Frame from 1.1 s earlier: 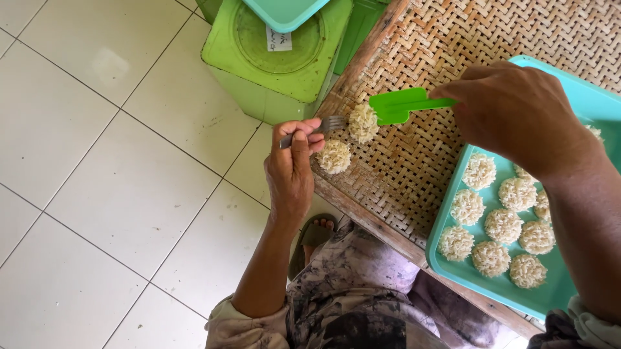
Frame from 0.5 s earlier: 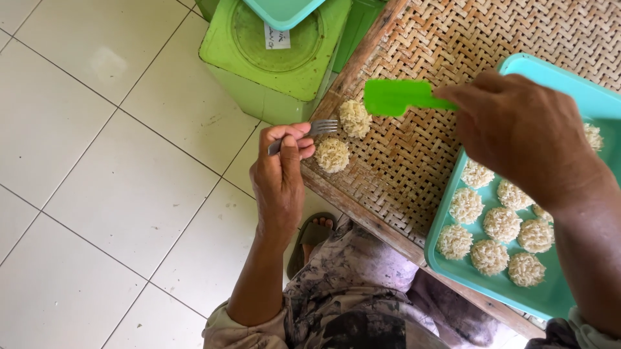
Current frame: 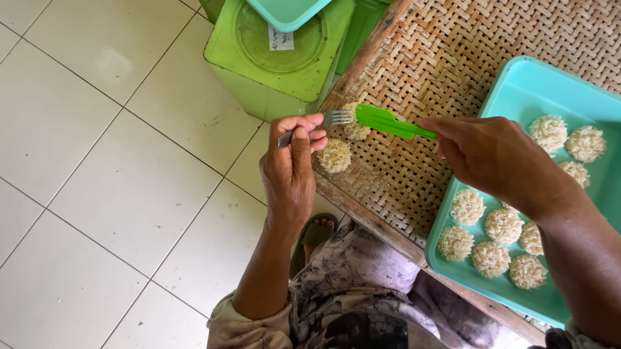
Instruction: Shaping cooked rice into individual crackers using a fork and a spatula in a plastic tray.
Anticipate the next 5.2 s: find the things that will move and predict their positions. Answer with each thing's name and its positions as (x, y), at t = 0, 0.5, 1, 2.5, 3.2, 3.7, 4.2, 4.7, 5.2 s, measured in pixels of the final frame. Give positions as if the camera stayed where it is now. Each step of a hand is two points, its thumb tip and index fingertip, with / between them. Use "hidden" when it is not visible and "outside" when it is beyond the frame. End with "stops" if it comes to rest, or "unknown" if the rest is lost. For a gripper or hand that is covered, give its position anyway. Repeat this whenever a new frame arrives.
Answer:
metal fork: (315, 126) (329, 125) (330, 118) (318, 111) (292, 100) (293, 99) (315, 112) (319, 115) (317, 121)
green plastic spatula: (395, 124) (389, 114) (402, 120) (389, 109) (373, 96) (360, 106) (389, 121) (393, 131) (383, 118)
left hand: (305, 131)/(311, 124) (324, 127)/(326, 121) (327, 121)/(329, 115) (314, 113)/(314, 107) (285, 100)/(287, 95) (285, 101)/(287, 96) (313, 114)/(313, 108) (317, 116)/(318, 109) (314, 124)/(313, 118)
right hand: (443, 136)/(419, 121) (434, 134)/(417, 117) (451, 139)/(430, 120) (449, 116)/(420, 101) (429, 75)/(395, 75) (419, 91)/(380, 89) (443, 131)/(419, 114) (449, 150)/(424, 130) (425, 145)/(409, 122)

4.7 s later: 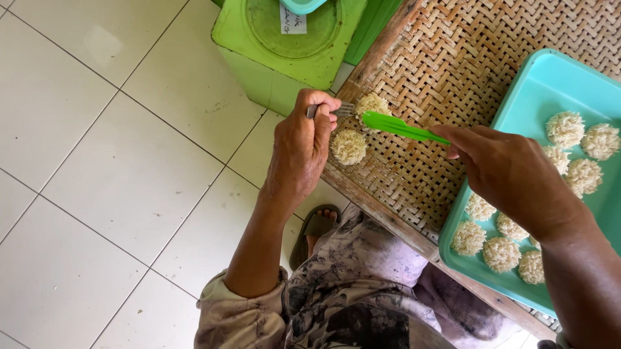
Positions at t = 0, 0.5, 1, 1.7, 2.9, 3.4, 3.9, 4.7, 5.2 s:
metal fork: (331, 111) (329, 117) (322, 117) (330, 126) (331, 130) (314, 120) (313, 123) (285, 114) (294, 112)
green plastic spatula: (404, 129) (394, 115) (387, 120) (405, 99) (427, 111) (404, 137) (403, 138) (376, 91) (381, 95)
left hand: (329, 111)/(330, 104) (326, 120)/(325, 114) (321, 119)/(322, 114) (328, 133)/(332, 129) (330, 144)/(335, 141) (297, 126)/(302, 118) (298, 130)/(303, 123) (264, 125)/(268, 114) (268, 124)/(271, 112)
right hand: (460, 150)/(435, 128) (437, 145)/(421, 120) (431, 148)/(414, 124) (453, 122)/(436, 103) (480, 137)/(459, 118) (468, 148)/(436, 131) (451, 168)/(430, 141) (438, 93)/(413, 83) (450, 90)/(415, 77)

